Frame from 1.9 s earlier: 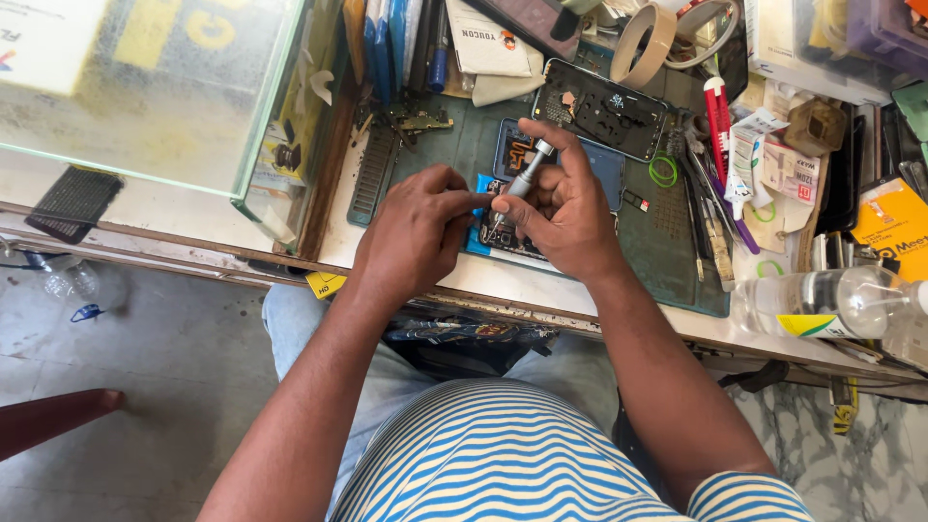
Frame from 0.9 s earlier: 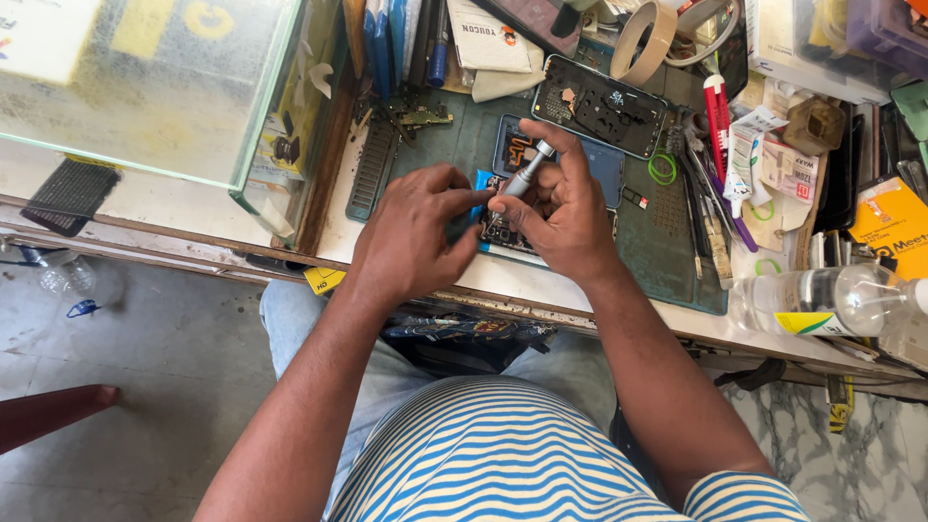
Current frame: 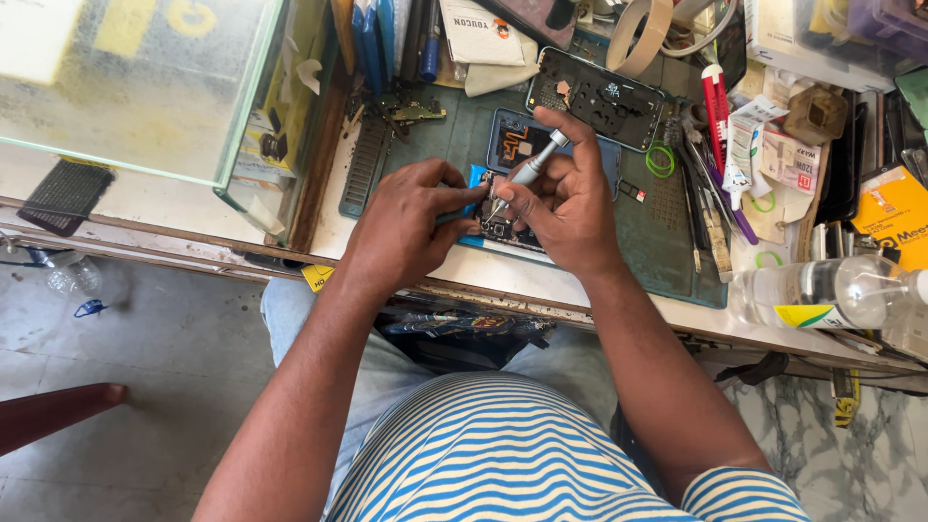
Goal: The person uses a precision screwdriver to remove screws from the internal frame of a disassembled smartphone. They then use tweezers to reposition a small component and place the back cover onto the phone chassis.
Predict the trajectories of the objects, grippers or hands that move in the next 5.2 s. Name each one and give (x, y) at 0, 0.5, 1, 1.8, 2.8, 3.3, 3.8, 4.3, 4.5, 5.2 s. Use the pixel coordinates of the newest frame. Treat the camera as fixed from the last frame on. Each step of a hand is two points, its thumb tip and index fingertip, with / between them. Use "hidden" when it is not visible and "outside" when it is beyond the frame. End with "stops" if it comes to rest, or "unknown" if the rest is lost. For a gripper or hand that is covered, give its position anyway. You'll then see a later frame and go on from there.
silver precision screwdriver: (529, 170) (530, 169) (521, 176) (490, 210) (496, 208) (502, 207) (502, 207) (500, 206) (497, 210) (588, 167)
left hand: (472, 227)/(483, 189) (472, 224)/(483, 190) (457, 216)/(482, 188) (462, 222)/(477, 201) (460, 223)/(477, 199) (463, 222)/(482, 192) (465, 225)/(483, 193) (465, 221)/(481, 195) (467, 219)/(476, 199) (477, 212)/(479, 196)
right hand: (500, 189)/(542, 112) (501, 189)/(541, 113) (494, 201)/(530, 122) (481, 222)/(483, 165) (488, 222)/(485, 162) (485, 225)/(487, 167) (483, 232)/(487, 174) (484, 229)/(488, 172) (488, 227)/(488, 175) (575, 177)/(624, 111)

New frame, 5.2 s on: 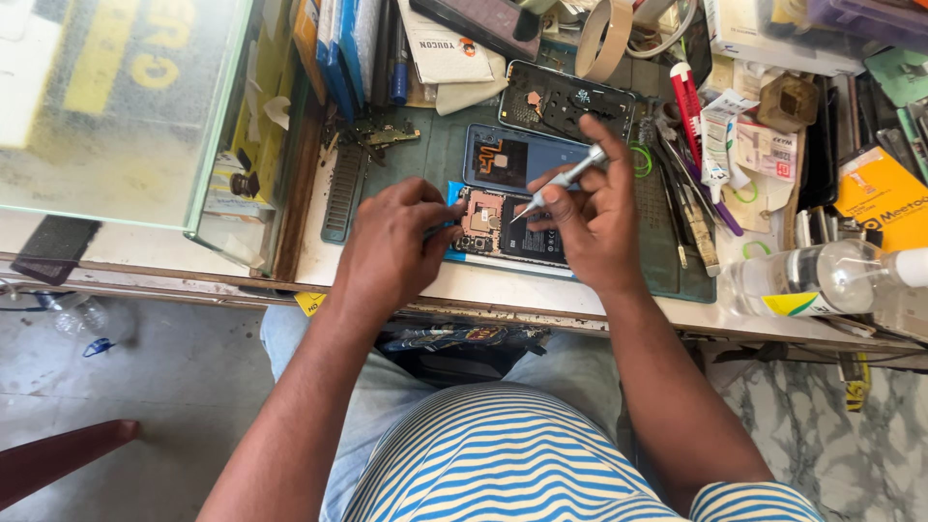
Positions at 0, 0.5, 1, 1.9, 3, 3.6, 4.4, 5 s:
silver precision screwdriver: (561, 180) (553, 183) (553, 183) (610, 161) (521, 191) (528, 189) (519, 188) (507, 187)
left hand: (457, 232)/(458, 216) (456, 213)/(450, 198) (456, 207)/(437, 197) (464, 219)/(456, 212) (464, 228)/(456, 215) (460, 227)/(454, 216) (457, 226)/(457, 213) (448, 226)/(448, 213)
right hand: (549, 191)/(592, 122) (539, 191)/(573, 125) (539, 191)/(571, 125) (592, 171)/(634, 113) (501, 209)/(539, 156) (506, 206)/(550, 151) (501, 207)/(532, 150) (488, 205)/(510, 146)

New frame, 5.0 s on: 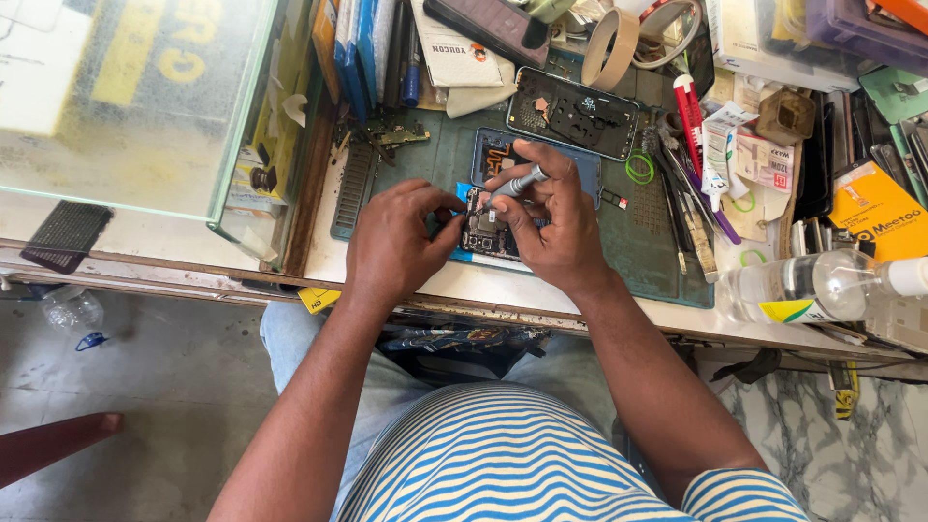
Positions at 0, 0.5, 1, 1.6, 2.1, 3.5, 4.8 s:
silver precision screwdriver: (516, 184) (503, 190) (501, 176) (500, 173) (493, 183) (665, 122) (646, 142)
left hand: (456, 222)/(456, 209) (458, 223)/(459, 212) (458, 223)/(460, 211) (463, 224)/(459, 213) (467, 229)/(462, 217) (476, 223)/(479, 212) (477, 223)/(472, 215)
right hand: (497, 202)/(520, 144) (491, 208)/(503, 152) (484, 200)/(498, 133) (488, 200)/(497, 133) (483, 212)/(484, 140) (640, 129)/(714, 74) (623, 144)/(681, 99)

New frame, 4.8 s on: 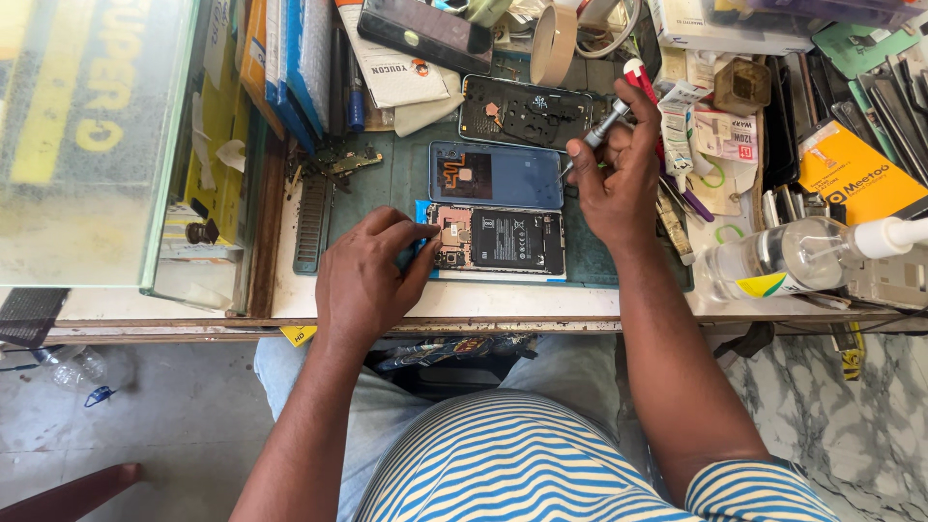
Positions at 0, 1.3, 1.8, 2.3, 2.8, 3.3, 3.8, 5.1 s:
silver precision screwdriver: (596, 136) (488, 200) (473, 202) (471, 202) (465, 200) (462, 201) (461, 203) (454, 203)
left hand: (433, 244)/(429, 235) (430, 250)/(425, 233) (420, 244)/(416, 232) (413, 231)/(409, 234) (399, 223)/(407, 234) (394, 220)/(404, 235) (397, 221)/(404, 240) (387, 216)/(395, 242)
right hand: (573, 141)/(623, 89) (462, 222)/(495, 148) (454, 224)/(484, 153) (456, 220)/(484, 159) (450, 219)/(481, 162) (449, 220)/(480, 162) (446, 222)/(476, 165) (446, 218)/(471, 159)

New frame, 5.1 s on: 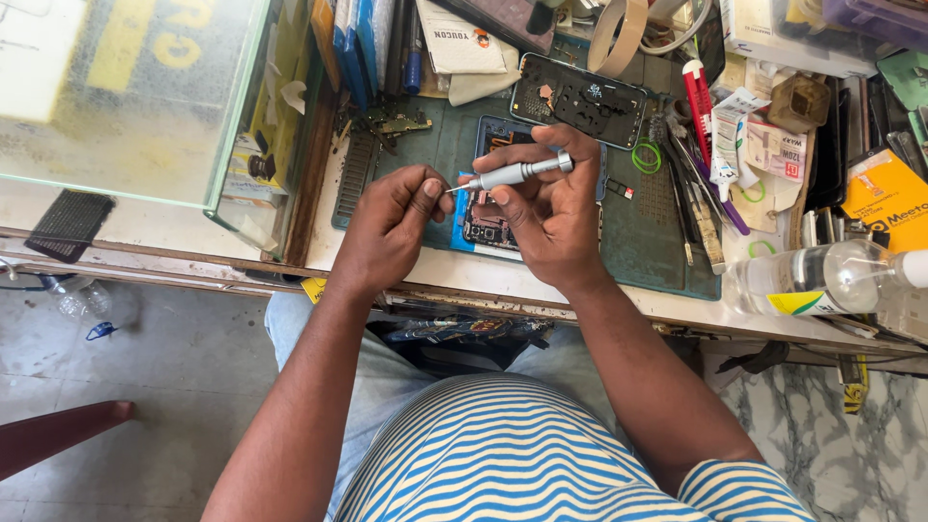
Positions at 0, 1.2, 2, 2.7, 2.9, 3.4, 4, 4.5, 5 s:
silver precision screwdriver: (512, 174) (586, 146) (556, 156) (556, 159) (554, 160) (554, 162) (555, 161) (551, 163) (547, 160)
left hand: (438, 178)/(439, 207) (489, 241)/(467, 193) (489, 228)/(470, 209) stops
right hand: (500, 188)/(538, 130) (561, 159)/(606, 105) (540, 169)/(567, 109) (541, 173)/(564, 113) (542, 172)/(567, 113) (540, 175)/(562, 116) (540, 174)/(562, 115) (528, 177)/(549, 123) (522, 177)/(534, 118)

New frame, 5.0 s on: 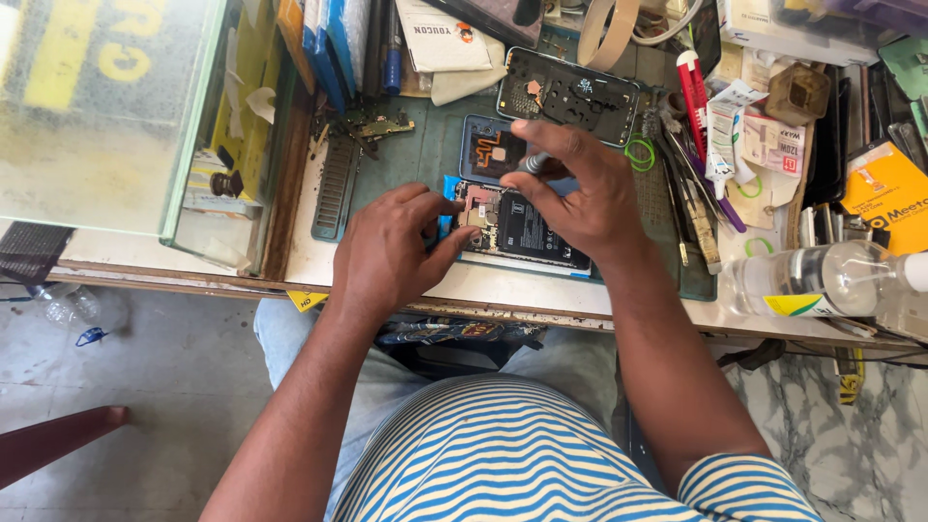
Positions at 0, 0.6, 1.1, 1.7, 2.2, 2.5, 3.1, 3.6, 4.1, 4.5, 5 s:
silver precision screwdriver: (532, 164) (529, 161) (530, 163) (539, 158) (534, 158) (535, 156) (531, 158) (525, 159) (532, 156) (614, 128) (643, 145)
left hand: (471, 232)/(453, 215) (471, 231)/(454, 212) (471, 228)/(453, 213) (473, 230)/(454, 213) (470, 228)/(451, 213) (468, 230)/(452, 213) (468, 227)/(451, 213) (467, 230)/(451, 213) (466, 233)/(448, 212) (519, 281)/(496, 187) (516, 283)/(488, 191)
right hand: (507, 182)/(517, 122) (513, 180)/(517, 116) (515, 179)/(522, 119) (513, 170)/(528, 112) (517, 177)/(532, 114) (511, 178)/(527, 115) (512, 177)/(530, 109) (504, 181)/(520, 115) (506, 169)/(537, 110) (582, 132)/(648, 82) (616, 144)/(666, 88)

